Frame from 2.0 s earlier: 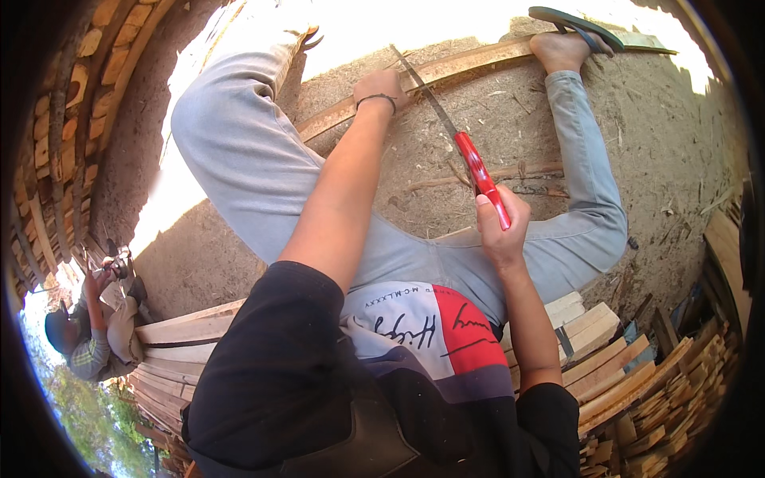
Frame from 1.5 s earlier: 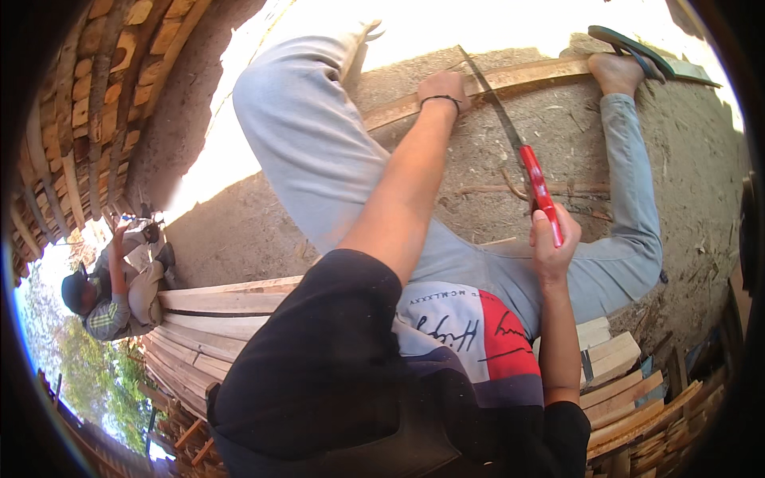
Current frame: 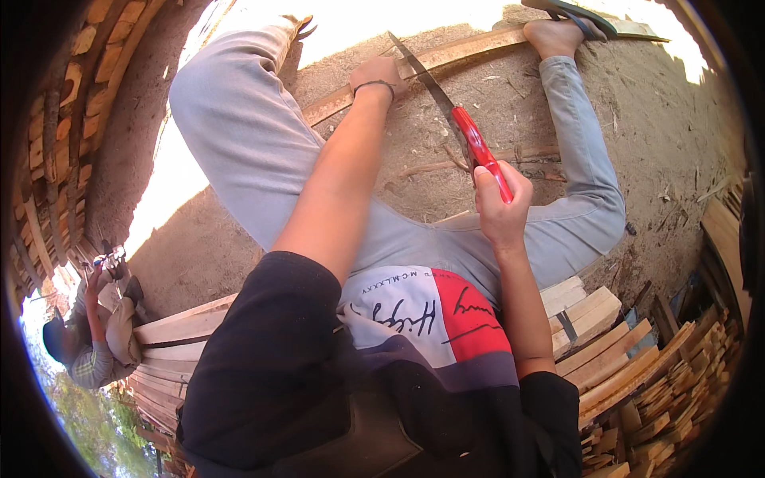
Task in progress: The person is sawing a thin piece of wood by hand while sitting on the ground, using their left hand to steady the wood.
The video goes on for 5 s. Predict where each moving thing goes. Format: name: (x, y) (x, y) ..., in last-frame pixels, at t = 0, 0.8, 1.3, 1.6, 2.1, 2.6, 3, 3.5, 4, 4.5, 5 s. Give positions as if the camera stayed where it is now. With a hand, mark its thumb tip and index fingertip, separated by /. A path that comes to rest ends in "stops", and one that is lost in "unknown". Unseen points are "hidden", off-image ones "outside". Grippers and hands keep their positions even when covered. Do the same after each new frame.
hand saw with red handle: (454, 115) (449, 106) (448, 98) (469, 137) (466, 133) (472, 132) (469, 145) (471, 151) (470, 151) (467, 147) (466, 141)
right hand: (479, 171)/(482, 190) (475, 163)/(482, 181) (474, 153)/(482, 173) (496, 194)/(501, 215) (486, 191)/(496, 210) (489, 190)/(496, 206) (488, 201)/(495, 220) (488, 207)/(495, 227) (493, 208)/(495, 227) (487, 200)/(492, 223) (489, 193)/(495, 216)

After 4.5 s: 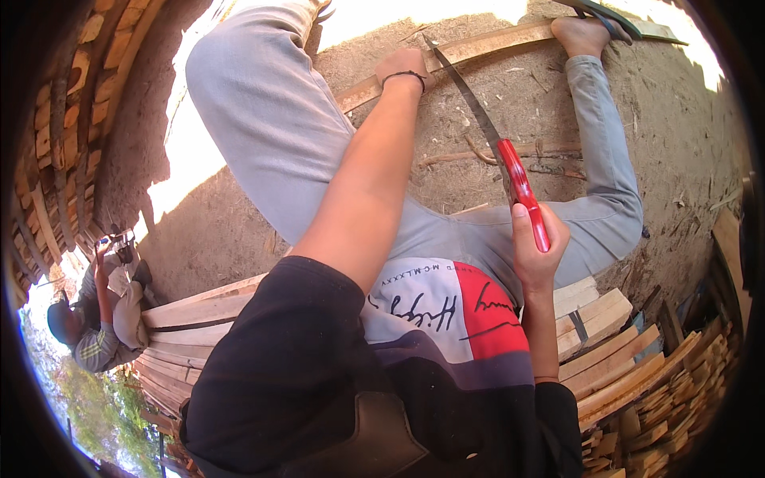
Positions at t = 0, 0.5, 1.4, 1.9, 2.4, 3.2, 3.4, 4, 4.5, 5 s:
hand saw with red handle: (496, 141) (496, 135) (502, 136) (505, 136) (502, 138) (499, 112) (506, 147) (486, 111) (481, 105) (481, 97)
right hand: (513, 197)/(517, 220) (517, 190)/(520, 214) (523, 190)/(524, 214) (528, 184)/(526, 206) (525, 192)/(527, 215) (524, 170)/(525, 193) (534, 212)/(538, 233) (504, 169)/(510, 192) (501, 162)/(508, 186) (504, 154)/(510, 180)

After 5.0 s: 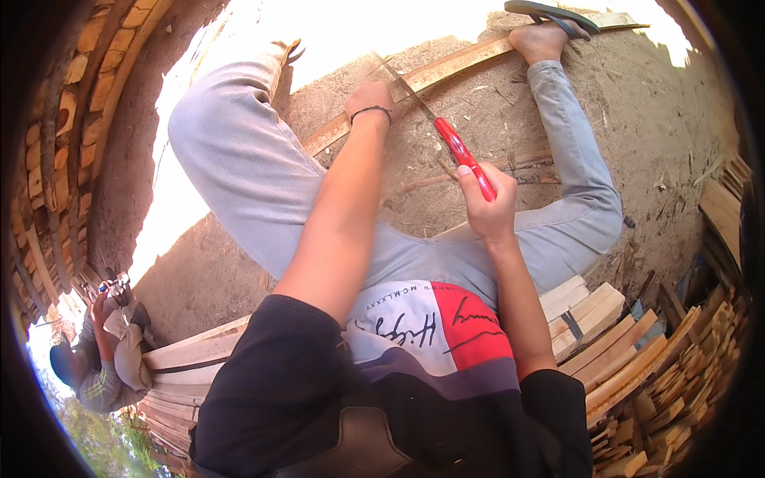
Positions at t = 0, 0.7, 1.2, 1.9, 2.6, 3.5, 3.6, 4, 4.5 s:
hand saw with red handle: (439, 123) (452, 142) (441, 132) (467, 160) (436, 116) (464, 144) (473, 135) (465, 149) (458, 151)
left hand: (390, 106)/(382, 100) (388, 110)/(382, 104) (390, 109)/(385, 105) (394, 107)/(390, 104) (394, 92)/(396, 94) (401, 93)/(402, 96) (404, 90)/(405, 92) (393, 100)/(394, 100) (390, 109)/(384, 103)
right hand: (467, 174)/(476, 197) (485, 191)/(492, 214) (479, 181)/(487, 202) (493, 208)/(500, 227) (475, 165)/(481, 186) (517, 187)/(519, 206) (522, 173)/(521, 193) (497, 194)/(501, 214) (493, 198)/(498, 219)

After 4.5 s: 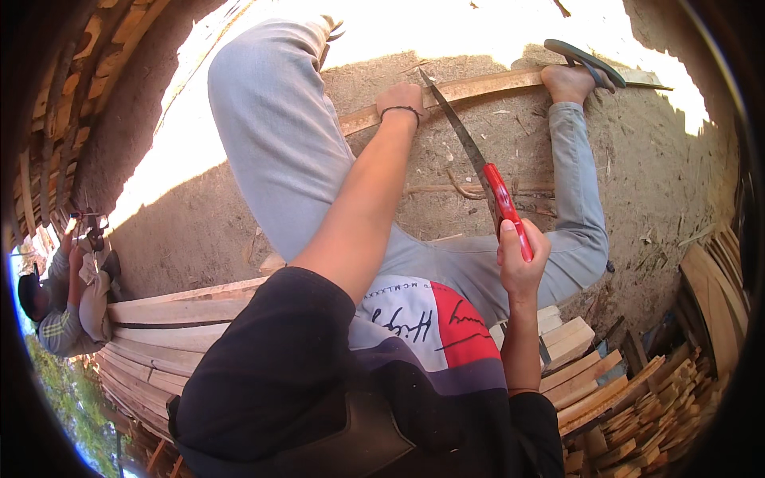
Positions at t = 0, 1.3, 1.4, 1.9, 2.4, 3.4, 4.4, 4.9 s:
hand saw with red handle: (480, 166) (468, 124) (474, 151) (500, 171) (578, 176) (473, 166) (478, 157) (470, 150)
left hand: (418, 111)/(413, 104) (417, 103)/(408, 96) (414, 104)/(406, 98) (408, 101)/(398, 93) (405, 101)/(394, 81) (410, 109)/(402, 98) (413, 102)/(406, 94) (414, 103)/(407, 94)
right hand: (504, 216)/(503, 237) (475, 168)/(476, 188) (487, 201)/(488, 219) (509, 231)/(508, 249) (574, 251)/(557, 261) (475, 226)/(485, 249) (491, 211)/(493, 231) (480, 199)/(484, 222)

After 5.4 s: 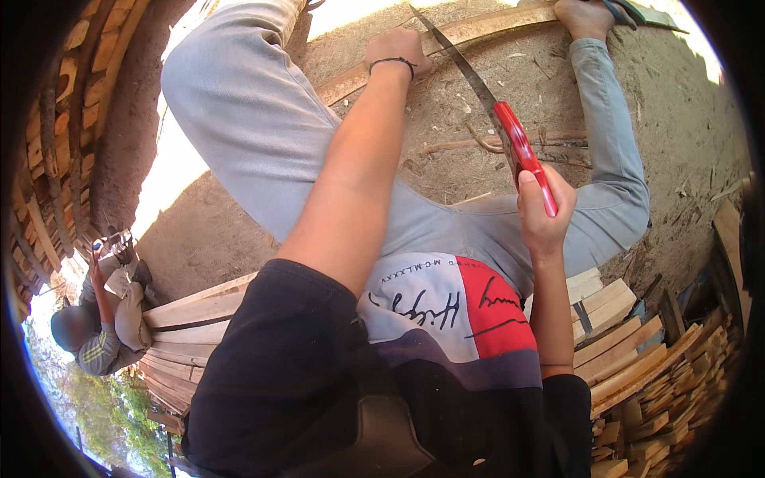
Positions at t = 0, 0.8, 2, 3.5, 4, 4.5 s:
hand saw with red handle: (493, 106) (473, 64) (489, 105) (496, 110) (499, 132) (502, 132)
left hand: (416, 58)/(408, 50) (420, 55)/(412, 48) (413, 55)/(405, 49) (436, 70)/(418, 68) (434, 73)/(412, 67) (419, 67)/(404, 66)
right hand: (517, 165)/(522, 186) (501, 127)/(504, 144) (517, 174)/(516, 186) (519, 184)/(521, 201) (517, 200)/(525, 220) (524, 194)/(530, 216)

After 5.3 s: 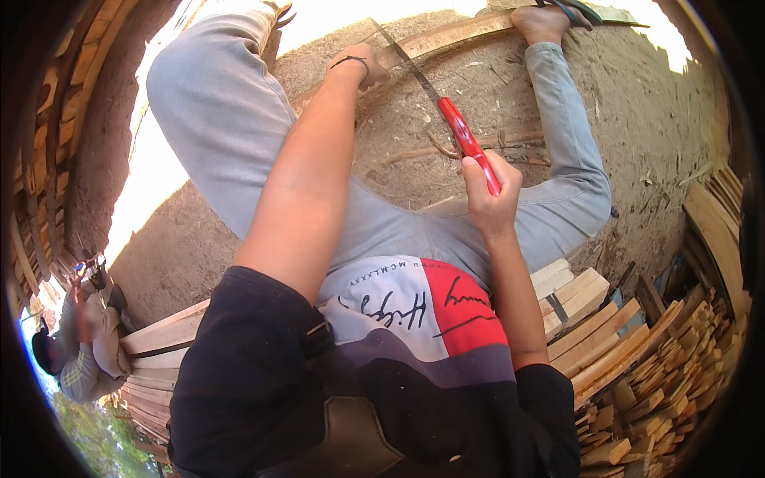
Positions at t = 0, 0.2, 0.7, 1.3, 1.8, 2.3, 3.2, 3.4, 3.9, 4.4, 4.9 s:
hand saw with red handle: (441, 104) (451, 131) (453, 131) (450, 113) (455, 135) (465, 138) (458, 121) (459, 128) stops
right hand: (470, 165)/(474, 182) (478, 186)/(482, 203) (481, 187)/(487, 205) (477, 162)/(479, 179) (485, 194)/(487, 213) (497, 195)/(498, 213) (488, 175)/(490, 192) (487, 182)/(487, 199) (480, 185)/(486, 204) (479, 188)/(485, 204) (483, 208)/(484, 222)

